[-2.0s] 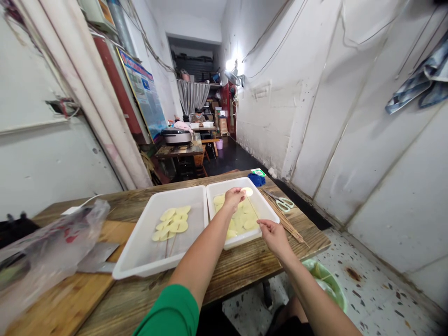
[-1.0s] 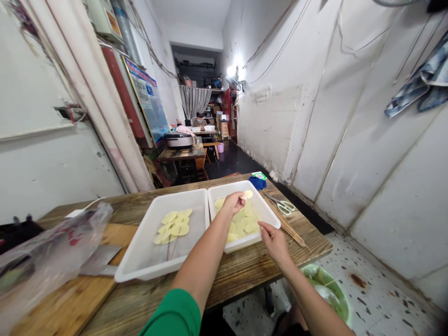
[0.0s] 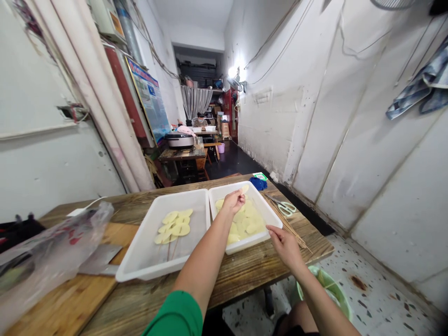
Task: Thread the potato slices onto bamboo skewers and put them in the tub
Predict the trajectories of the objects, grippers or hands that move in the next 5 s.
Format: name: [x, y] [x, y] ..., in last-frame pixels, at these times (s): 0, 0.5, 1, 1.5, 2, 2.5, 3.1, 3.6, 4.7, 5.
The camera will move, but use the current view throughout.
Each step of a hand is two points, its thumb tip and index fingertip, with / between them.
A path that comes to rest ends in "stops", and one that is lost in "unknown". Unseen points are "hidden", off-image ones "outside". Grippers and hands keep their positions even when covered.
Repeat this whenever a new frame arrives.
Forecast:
bamboo skewer: [260, 217] [261, 219] [260, 219] [259, 218] [259, 218] [260, 219] [266, 220] [263, 222] [271, 234] [271, 234]
potato slice: [244, 190] [250, 192] [250, 192] [248, 189] [249, 191] [250, 191] [258, 194] [252, 198] stops
left hand: [245, 190]/[242, 191] [248, 190]/[245, 191] [248, 191]/[246, 191] [249, 191]/[245, 192] [250, 194]/[246, 194] [250, 194]/[247, 194] [258, 195]/[255, 195] [251, 196]/[249, 195] stops
right hand: [270, 231]/[265, 227] [266, 229]/[261, 226] [265, 229]/[259, 226] [264, 228]/[258, 226] [264, 227]/[258, 224] [264, 226]/[258, 224] [267, 221]/[260, 217] [266, 226]/[260, 221] [261, 212]/[255, 206] [261, 212]/[256, 206]

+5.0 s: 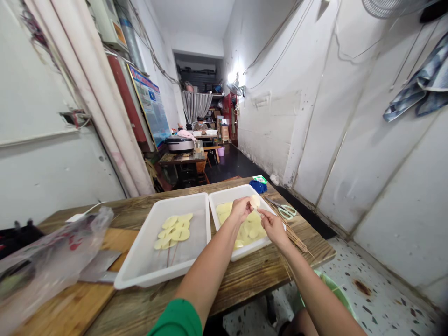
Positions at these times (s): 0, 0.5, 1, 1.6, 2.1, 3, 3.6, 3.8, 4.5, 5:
bamboo skewer: [272, 238] [274, 238] [273, 239] [265, 228] [263, 230] [269, 222] [272, 225] [274, 223] [269, 231] [266, 231]
potato slice: [255, 202] [255, 202] [256, 204] [250, 198] [250, 202] [259, 203] [264, 206] [269, 204] [269, 228] [267, 229]
left hand: [253, 199]/[252, 199] [254, 200]/[253, 201] [255, 202]/[252, 202] [248, 193]/[249, 194] [252, 196]/[253, 194] [263, 199]/[263, 201] [264, 201]/[267, 202] [257, 214]/[254, 211] [251, 201]/[248, 201] [252, 198]/[249, 198]
right hand: [262, 216]/[256, 210] [261, 217]/[256, 211] [262, 218]/[257, 216] [260, 218]/[258, 218] [258, 223]/[255, 223] [258, 211]/[258, 215] [264, 212]/[263, 216] [267, 211]/[266, 214] [271, 236]/[267, 241] [270, 238]/[265, 241]

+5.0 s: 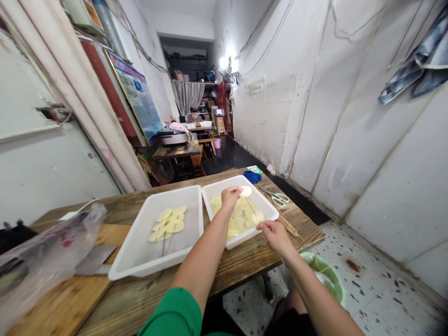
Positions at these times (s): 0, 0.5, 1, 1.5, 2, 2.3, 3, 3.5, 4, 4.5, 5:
bamboo skewer: [257, 218] [257, 217] [257, 214] [254, 214] [255, 214] [256, 207] [257, 200] [267, 202] stops
potato slice: [258, 217] [257, 217] [256, 213] [253, 214] [254, 213] [253, 202] [255, 196] [265, 195] stops
potato slice: [245, 191] [247, 191] [247, 190] [244, 189] [246, 190] [249, 187] [253, 187] [263, 186] stops
left hand: [244, 188]/[242, 188] [243, 189]/[243, 190] [244, 188]/[242, 189] [241, 188]/[240, 189] [242, 191]/[240, 191] [238, 182]/[246, 185] [238, 180]/[247, 184] [258, 224]/[259, 220] [252, 208]/[250, 204] [249, 211]/[250, 201] [247, 226]/[248, 225]
right hand: [260, 225]/[256, 228] [259, 224]/[255, 228] [258, 221]/[253, 225] [256, 223]/[252, 227] [257, 220]/[252, 223] [255, 210]/[251, 214] [256, 204]/[252, 209] [265, 202]/[261, 206] stops

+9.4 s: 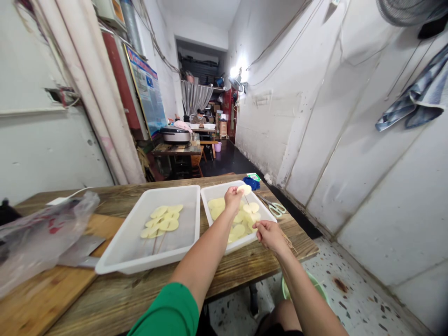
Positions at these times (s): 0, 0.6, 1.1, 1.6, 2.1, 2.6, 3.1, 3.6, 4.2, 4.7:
left hand: [242, 190]/[239, 189] [241, 188]/[238, 189] [243, 186]/[241, 188] [244, 188]/[242, 190] [243, 188]/[241, 189] [243, 190]/[240, 191] [244, 189]/[242, 190] [243, 192]/[240, 192] [243, 194]/[241, 194] [236, 182]/[245, 184]

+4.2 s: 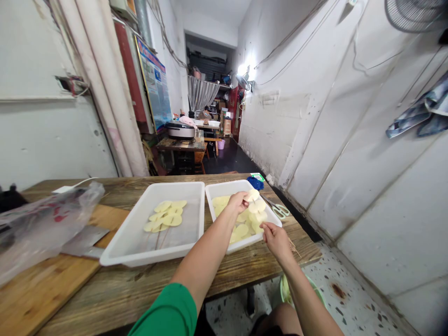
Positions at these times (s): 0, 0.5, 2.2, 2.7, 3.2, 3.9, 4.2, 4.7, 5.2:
bamboo skewer: [259, 216] [256, 212] [226, 199] hidden hidden hidden hidden hidden hidden
potato slice: [260, 216] [257, 213] [227, 198] hidden hidden hidden hidden hidden hidden
potato slice: [257, 206] [253, 203] [221, 188] hidden hidden hidden hidden hidden hidden
potato slice: [252, 196] [249, 193] [213, 179] hidden hidden hidden hidden hidden hidden
potato slice: hidden hidden hidden hidden hidden [253, 202] [252, 200] [242, 192] [245, 187]
bamboo skewer: hidden hidden hidden hidden hidden hidden hidden [265, 214] [255, 214]
left hand: [248, 194]/[246, 193] [242, 181]/[251, 184] [245, 200]/[248, 202] unknown
right hand: [263, 224]/[258, 231] [259, 222]/[253, 225] [230, 206]/[228, 211] unknown

